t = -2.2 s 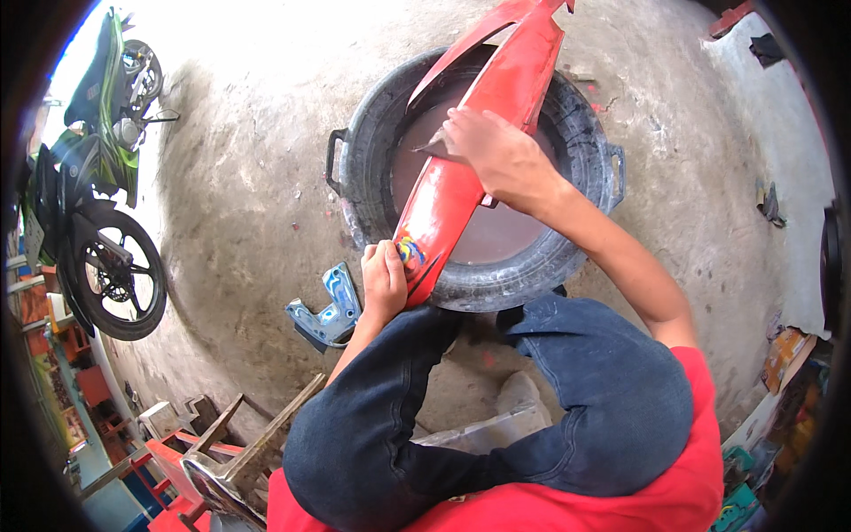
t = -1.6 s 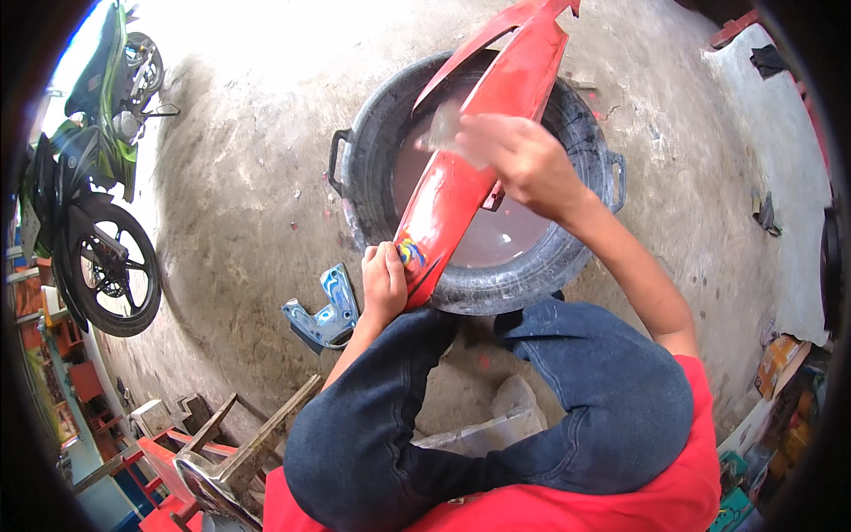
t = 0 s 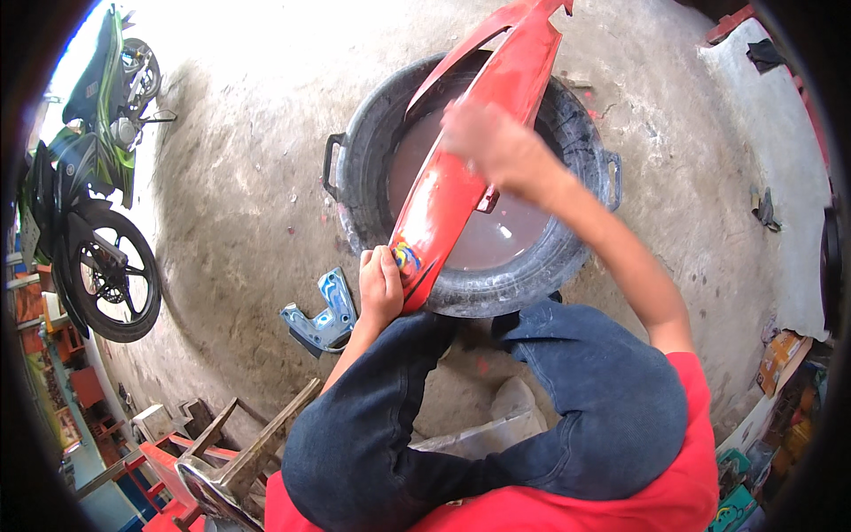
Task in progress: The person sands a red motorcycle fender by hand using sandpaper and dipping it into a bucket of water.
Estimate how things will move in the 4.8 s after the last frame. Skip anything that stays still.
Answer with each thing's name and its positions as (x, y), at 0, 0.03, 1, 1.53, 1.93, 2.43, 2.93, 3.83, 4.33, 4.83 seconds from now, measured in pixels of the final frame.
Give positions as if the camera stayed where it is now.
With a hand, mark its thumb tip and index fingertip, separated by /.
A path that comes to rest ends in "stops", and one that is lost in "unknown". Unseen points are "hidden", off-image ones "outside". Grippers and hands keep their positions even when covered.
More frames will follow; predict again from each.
piece of sandpaper: (460, 125) (480, 106) (516, 88) (460, 128) (495, 89) (468, 110) (446, 184) (442, 212) (483, 130) (462, 150)
right hand: (473, 156)/(443, 130) (484, 141)/(457, 115) (519, 112)/(501, 88) (481, 148)/(460, 121) (494, 134)/(471, 115) (486, 153)/(464, 130) (481, 189)/(452, 170) (469, 224)/(448, 211) (483, 178)/(461, 153) (473, 192)/(457, 171)

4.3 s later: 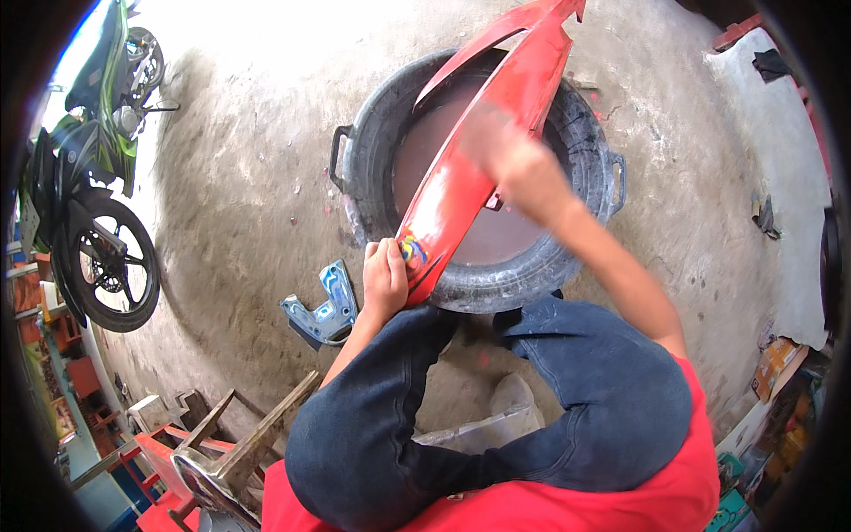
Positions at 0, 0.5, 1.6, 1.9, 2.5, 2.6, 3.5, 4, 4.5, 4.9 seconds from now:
piece of sandpaper: (484, 126) (463, 146) (439, 194) (449, 211) (436, 219) (451, 185) (425, 223) (487, 107) (423, 200) (439, 196)
right hand: (483, 174)/(462, 149) (473, 188)/(457, 166) (470, 199)/(454, 182) (475, 217)/(461, 195) (462, 229)/(446, 207) (471, 210)/(454, 189) (450, 229)/(432, 205) (477, 162)/(465, 137) (449, 209)/(434, 180) (464, 214)/(440, 192)

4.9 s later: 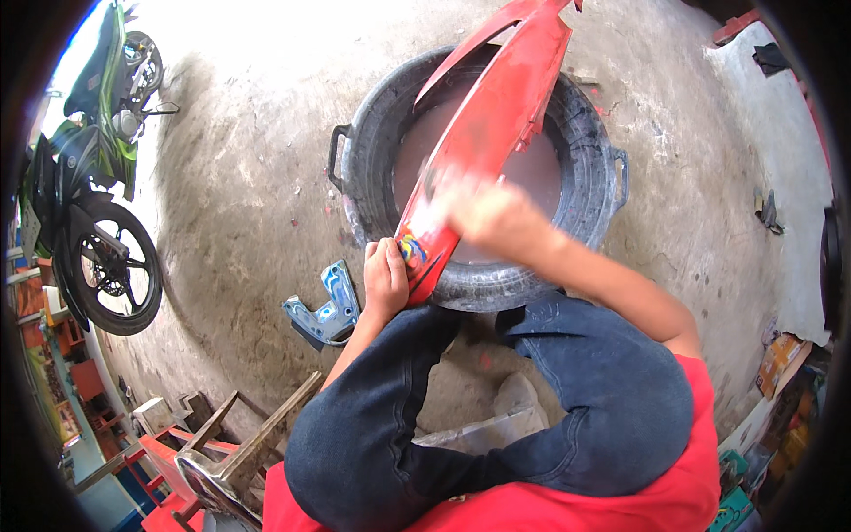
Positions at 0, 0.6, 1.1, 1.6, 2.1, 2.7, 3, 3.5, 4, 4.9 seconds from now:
piece of sandpaper: (441, 193) (450, 196) (468, 135) (530, 199) (488, 206) (524, 106) (456, 145) (505, 96) (469, 150) (478, 135)
right hand: (467, 211)/(443, 189) (476, 216)/(460, 191) (482, 171)/(470, 146) (550, 210)/(545, 204) (497, 211)/(496, 209) (532, 137)/(521, 113) (472, 177)/(452, 147) (510, 137)/(488, 109) (501, 171)/(471, 149) (510, 149)/(487, 128)

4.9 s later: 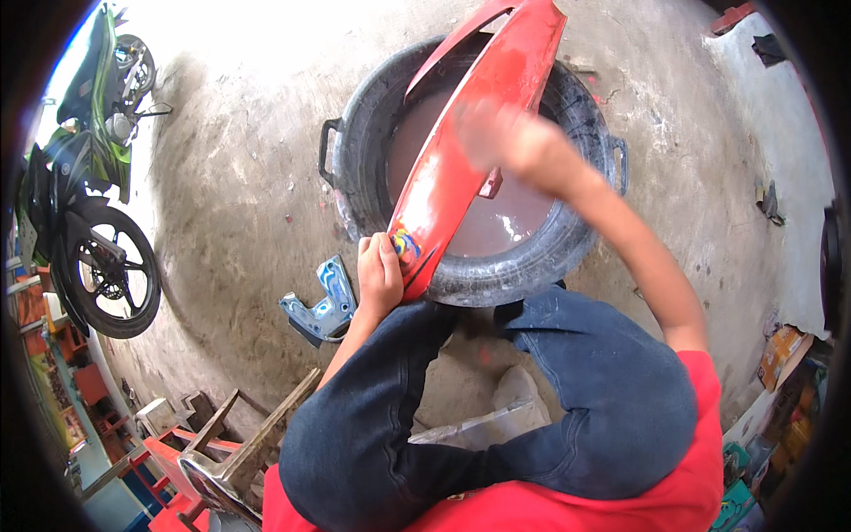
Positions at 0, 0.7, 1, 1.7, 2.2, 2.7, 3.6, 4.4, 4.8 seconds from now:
piece of sandpaper: (473, 126) (524, 57) (539, 36) (541, 36) (501, 53) (476, 123) (497, 136) (480, 118) (531, 68)
right hand: (507, 140)/(483, 119) (518, 93)/(501, 75) (530, 76)/(509, 61) (540, 67)/(522, 46) (521, 80)/(495, 59) (506, 128)/(480, 110) (513, 172)/(498, 146) (501, 144)/(483, 130) (536, 103)/(521, 82)

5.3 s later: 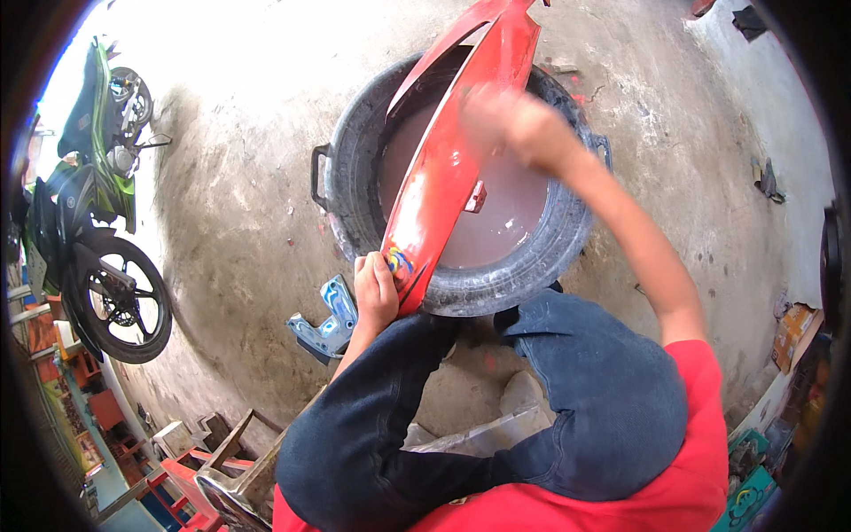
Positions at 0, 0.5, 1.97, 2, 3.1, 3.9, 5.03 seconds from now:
piece of sandpaper: (475, 110) (450, 195) (440, 181) (447, 178) (443, 187) (469, 149) (457, 190)
left hand: (382, 258)/(389, 271) (379, 258)/(386, 271) (387, 251)/(393, 259) stops
right hand: (498, 133)/(476, 120) (485, 178)/(460, 162) (473, 184)/(448, 169) (479, 171)/(455, 155) (474, 169)/(449, 159) (486, 162)/(465, 150) (482, 196)/(457, 177)

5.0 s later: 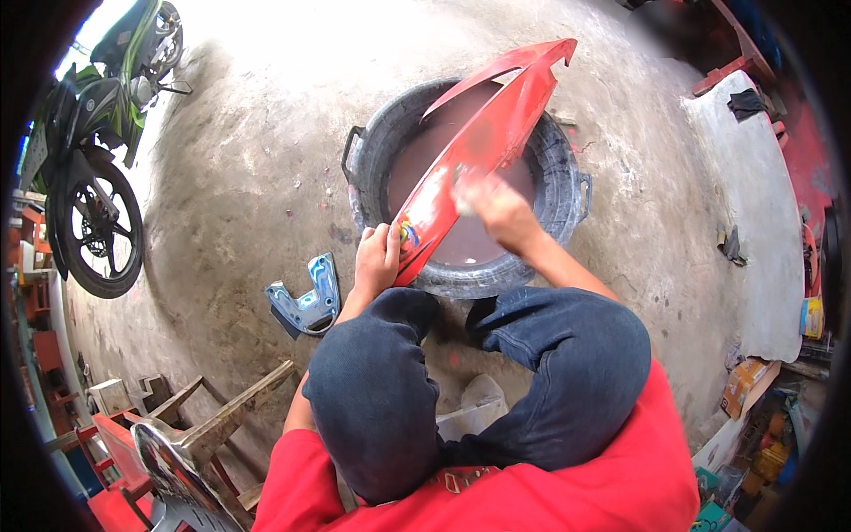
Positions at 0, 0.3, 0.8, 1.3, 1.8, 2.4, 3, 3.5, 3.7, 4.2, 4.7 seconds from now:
piece of sandpaper: (464, 190) (473, 187) (512, 139) (491, 148) (451, 202) (507, 143) (476, 162) (441, 213) (474, 176) (511, 143) (470, 183)
right hand: (483, 199)/(466, 180) (493, 186)/(475, 166) (504, 169)/(491, 149) (501, 176)/(483, 157) (476, 202)/(457, 190) (511, 163)/(497, 150) (485, 184)/(468, 173) (473, 200)/(457, 187) (487, 187)/(473, 172) (494, 178)/(480, 159) (482, 192)/(467, 175)

